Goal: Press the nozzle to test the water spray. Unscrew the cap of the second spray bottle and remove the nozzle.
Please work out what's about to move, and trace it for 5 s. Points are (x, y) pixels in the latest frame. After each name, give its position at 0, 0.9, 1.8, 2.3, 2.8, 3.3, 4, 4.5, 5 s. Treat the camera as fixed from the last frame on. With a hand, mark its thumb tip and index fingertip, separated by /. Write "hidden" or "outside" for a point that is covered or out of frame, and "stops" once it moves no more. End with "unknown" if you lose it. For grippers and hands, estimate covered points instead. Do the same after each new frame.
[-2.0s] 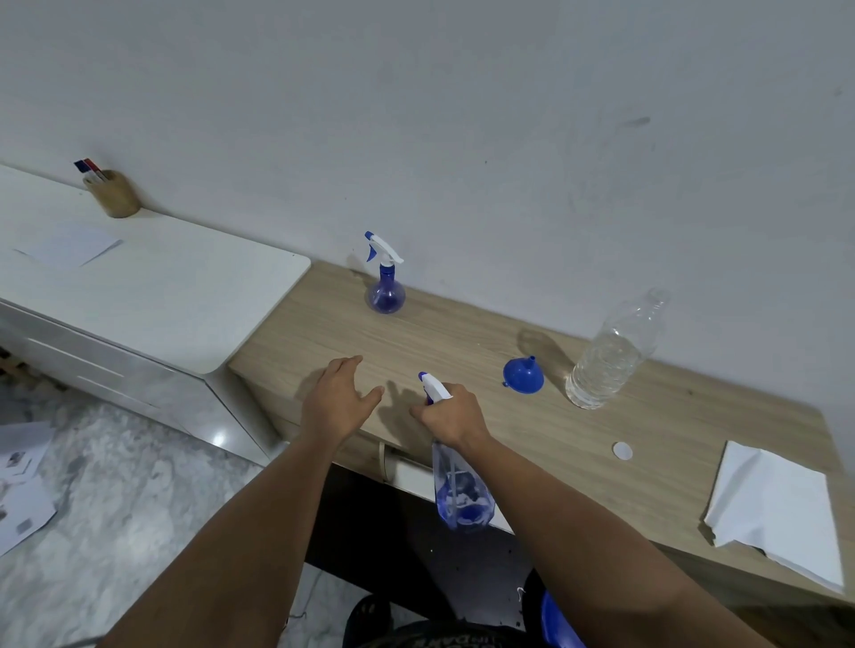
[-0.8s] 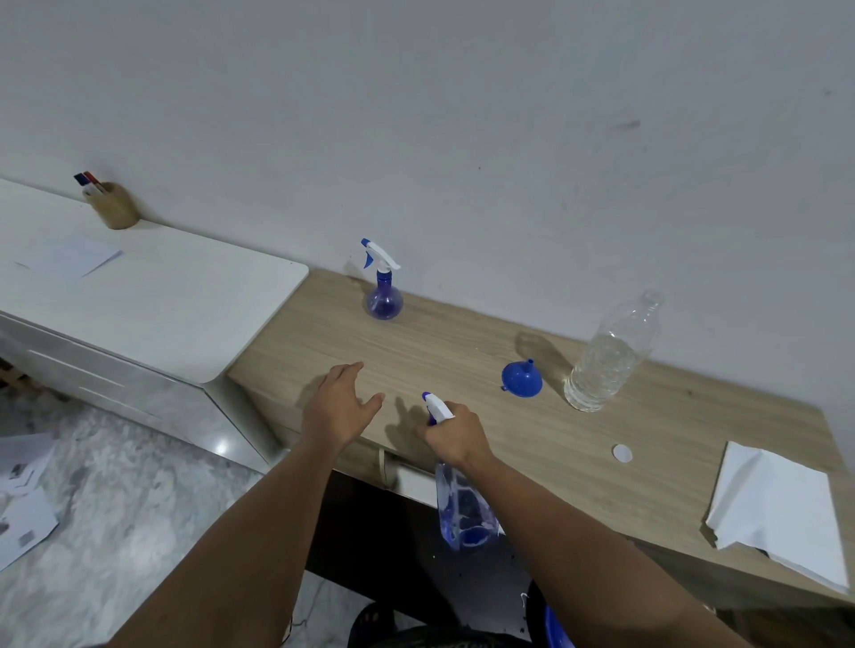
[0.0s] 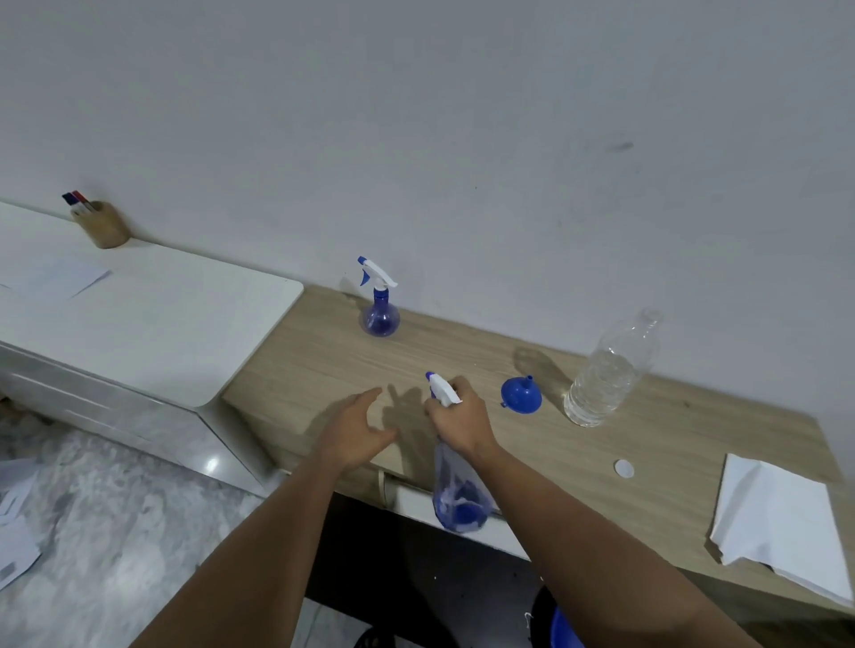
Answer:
light blue pear-shaped spray bottle: (458, 481) (431, 319) stops
dark blue round spray bottle: (381, 317) (381, 317) (375, 309) (386, 374) (524, 457) (530, 453) (527, 454) (526, 449) (523, 447)
white and blue trigger nozzle: (375, 273) (375, 273) (370, 276) (388, 330) (541, 424) (546, 417) (544, 420) (544, 409) (580, 395)
left hand: (401, 430)/(380, 387) (435, 330)/(425, 315) (364, 325)/(366, 318) (391, 392)/(393, 367) (515, 469)/(528, 445) (523, 462)/(525, 444) (526, 466)/(530, 448) (530, 459)/(523, 438) (531, 464)/(527, 426)
right hand: (431, 403)/(439, 403) (426, 301)/(432, 294) (364, 296)/(377, 294) (384, 363)/(389, 356) (526, 446)/(532, 438) (536, 433)/(552, 433) (537, 445)/(542, 427) (537, 427)/(541, 418) (580, 413)/(587, 410)

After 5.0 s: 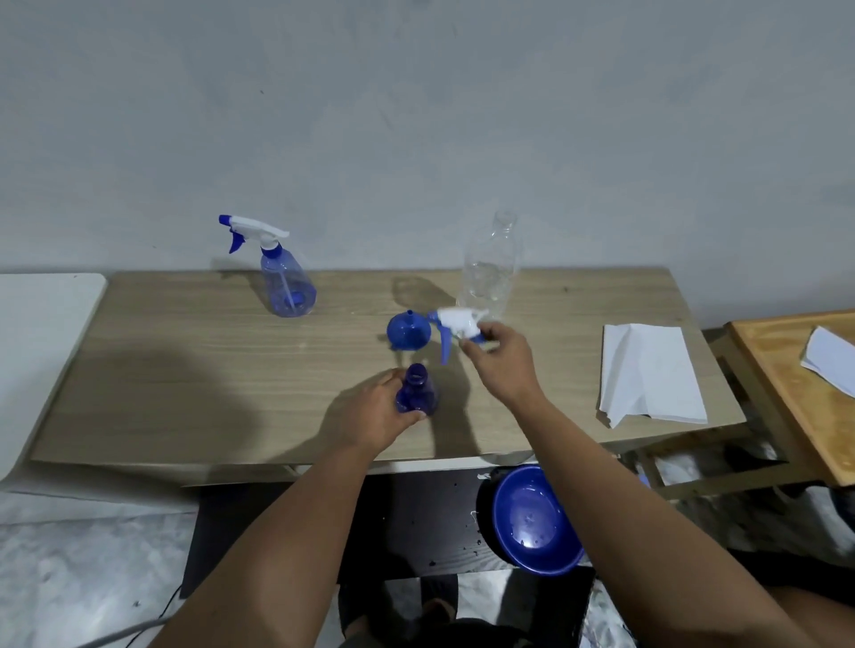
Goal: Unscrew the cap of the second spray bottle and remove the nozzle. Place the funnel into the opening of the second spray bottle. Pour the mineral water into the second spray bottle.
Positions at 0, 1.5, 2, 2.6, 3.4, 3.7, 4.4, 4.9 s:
dark blue round spray bottle: (417, 391) (406, 380) (400, 357) (398, 357) (410, 362) stops
white and blue trigger nozzle: (457, 323) (457, 394) stops
blue plastic funnel: (409, 330) (387, 288) (396, 299) (402, 321) stops
clear mineral water bottle: (489, 270) (489, 270) (489, 270) (489, 270) (497, 290) (498, 302) (501, 291) (492, 346)
left hand: (425, 410)/(414, 370) (408, 399)/(394, 360) (406, 377)/(399, 344) (410, 379)/(395, 344) (434, 343)/(376, 294) (429, 344)/(371, 296) (431, 340)/(379, 299) (423, 344)/(388, 304)
right hand: (461, 342)/(467, 338) (373, 307)/(393, 264) (385, 322)/(413, 279) (434, 361)/(449, 312) (483, 285)/(516, 272) (475, 304)/(520, 287) (486, 271)/(519, 249) (465, 318)/(480, 292)

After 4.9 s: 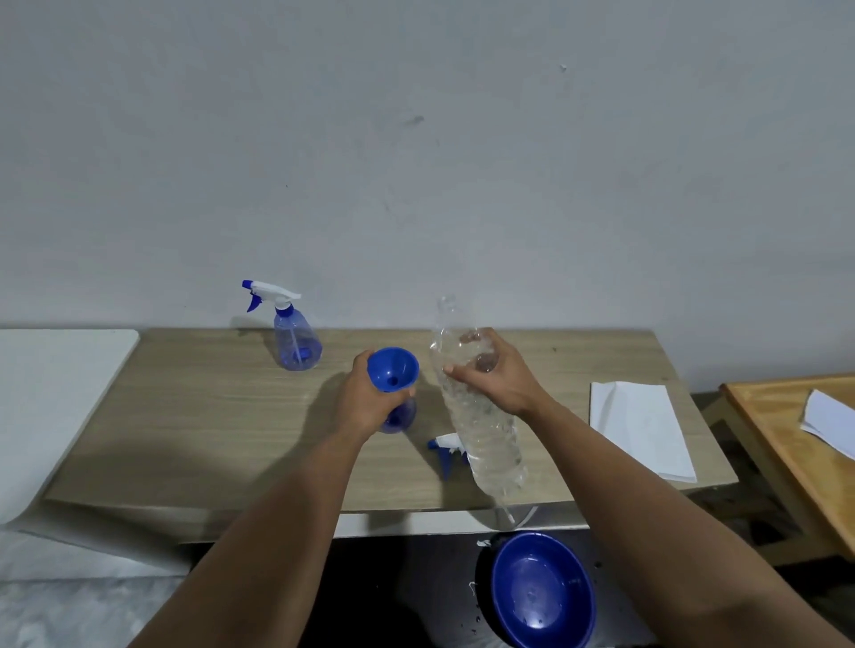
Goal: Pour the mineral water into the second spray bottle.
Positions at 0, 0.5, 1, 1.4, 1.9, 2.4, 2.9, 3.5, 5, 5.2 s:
clear mineral water bottle: (474, 397) (486, 443) (488, 441) (490, 438) (494, 433) (495, 433) (482, 421) (488, 338) stops
left hand: (411, 393)/(381, 358) (413, 392)/(378, 354) (414, 393)/(384, 356) (410, 390)/(386, 357) (410, 390)/(385, 354) (408, 389)/(385, 355) (406, 390)/(385, 356) (408, 389)/(381, 355) (397, 408)/(384, 411) (399, 415)/(386, 410)
right hand: (446, 369)/(461, 347) (432, 414)/(442, 387) (430, 418)/(443, 389) (435, 414)/(444, 389) (435, 413)/(445, 387) (437, 414)/(443, 390) (435, 400)/(444, 367) (468, 324)/(498, 299) (429, 382)/(434, 363) (370, 390)/(399, 335)

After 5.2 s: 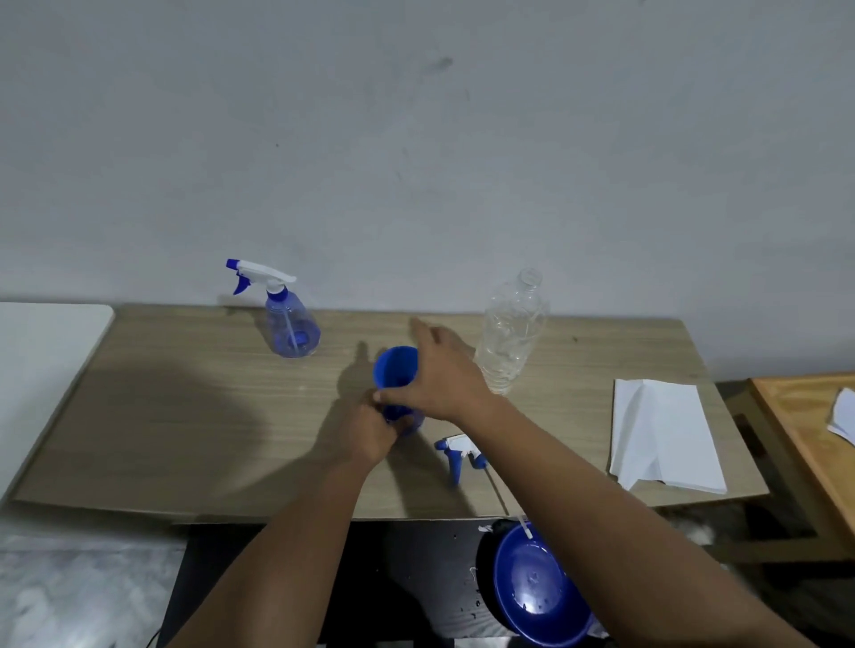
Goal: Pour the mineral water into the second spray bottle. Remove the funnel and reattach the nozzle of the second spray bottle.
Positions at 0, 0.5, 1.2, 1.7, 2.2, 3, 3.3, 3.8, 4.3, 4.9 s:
dark blue round spray bottle: (403, 418) (407, 422) (402, 419) (398, 425) (401, 426) (405, 437) (404, 445) stops
white and blue trigger nozzle: (460, 449) (460, 449) (460, 449) (460, 449) (462, 443) (409, 368) (400, 409) stops
blue plastic funnel: (394, 367) (386, 378) (440, 364) (432, 390) (444, 387) stops
left hand: (408, 418)/(392, 410) (407, 426)/(381, 405) (409, 436)/(400, 416) (406, 442)/(396, 415) (405, 439)/(396, 411) (410, 449)/(400, 430) (403, 452)/(396, 428) (393, 451)/(394, 430) (394, 452)/(394, 433) (398, 455)/(392, 441)
right hand: (377, 398)/(411, 330) (382, 415)/(408, 367) (417, 384)/(453, 356) (432, 406)/(450, 385) (476, 453)/(488, 444) (410, 388)/(406, 370) (405, 425)/(404, 405) (398, 437)/(410, 407) (403, 436)/(419, 426) (399, 430)/(402, 416)

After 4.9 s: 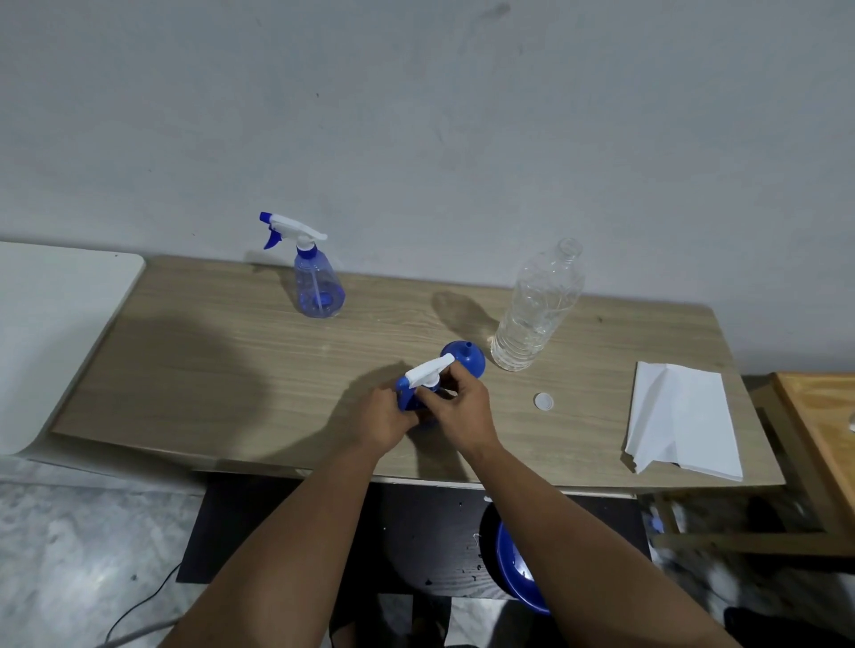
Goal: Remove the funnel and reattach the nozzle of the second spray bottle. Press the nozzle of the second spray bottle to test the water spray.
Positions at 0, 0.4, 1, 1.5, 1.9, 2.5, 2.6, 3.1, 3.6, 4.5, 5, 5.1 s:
dark blue round spray bottle: (422, 410) (423, 411) (404, 422) (361, 492) (368, 522) (362, 520) (361, 519) (300, 415) (211, 305) (245, 297) stops
white and blue trigger nozzle: (425, 375) (428, 377) (413, 382) (303, 430) (296, 459) (290, 452) (291, 447) (216, 347) (115, 240) (212, 247) stops
left hand: (419, 418)/(413, 405) (418, 421)/(415, 412) (429, 458)/(412, 414) (273, 471)/(247, 417) (261, 454)/(231, 412) (249, 446)/(213, 407) (245, 444)/(209, 406) (279, 445)/(247, 372) (218, 325)/(199, 295) (230, 311)/(228, 295) (350, 383)/(338, 356) (407, 380)/(391, 341)
right hand: (422, 394)/(426, 381) (423, 395)/(430, 382) (401, 406)/(429, 397) (309, 451)/(307, 451) (300, 470)/(316, 474) (289, 464)/(310, 468) (287, 463)/(307, 465) (218, 362)/(232, 362) (121, 264)/(137, 253) (239, 288)/(247, 273) (393, 376)/(394, 365) (451, 394)/(449, 387)

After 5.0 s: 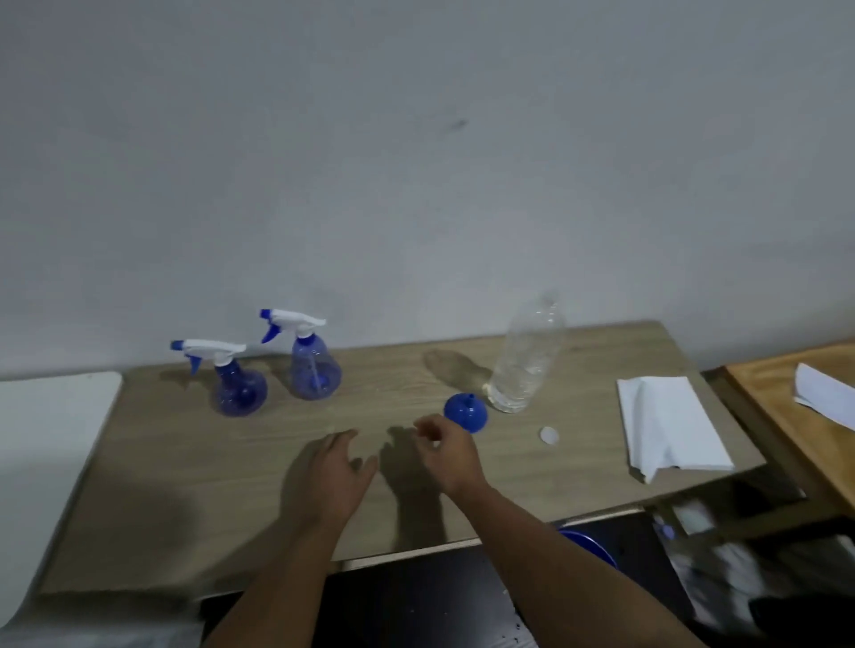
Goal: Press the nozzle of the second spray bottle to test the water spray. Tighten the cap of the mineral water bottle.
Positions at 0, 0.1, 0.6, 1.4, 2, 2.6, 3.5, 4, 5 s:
clear mineral water bottle: (526, 355) (526, 355) (526, 355) (535, 356) (536, 376) (536, 375) (534, 378) (536, 378) (526, 369)
small white bottle cap: (549, 436) (549, 436) (549, 435) (582, 317) (567, 311) (559, 317) (559, 315) (563, 320) (535, 321)
left hand: (376, 458)/(357, 432) (433, 442)/(407, 407) (573, 375)/(513, 316) (585, 357)/(533, 311) (586, 372)/(532, 324) (586, 377)/(534, 331) (577, 376)/(534, 335) (587, 375)/(536, 332) (499, 439)/(471, 397)
right hand: (415, 441)/(413, 430) (474, 447)/(469, 440) (555, 448)/(550, 431) (583, 320)/(583, 310) (571, 323)/(569, 305) (563, 330)/(554, 309) (546, 327)/(569, 314) (559, 330)/(562, 316) (522, 399)/(544, 359)

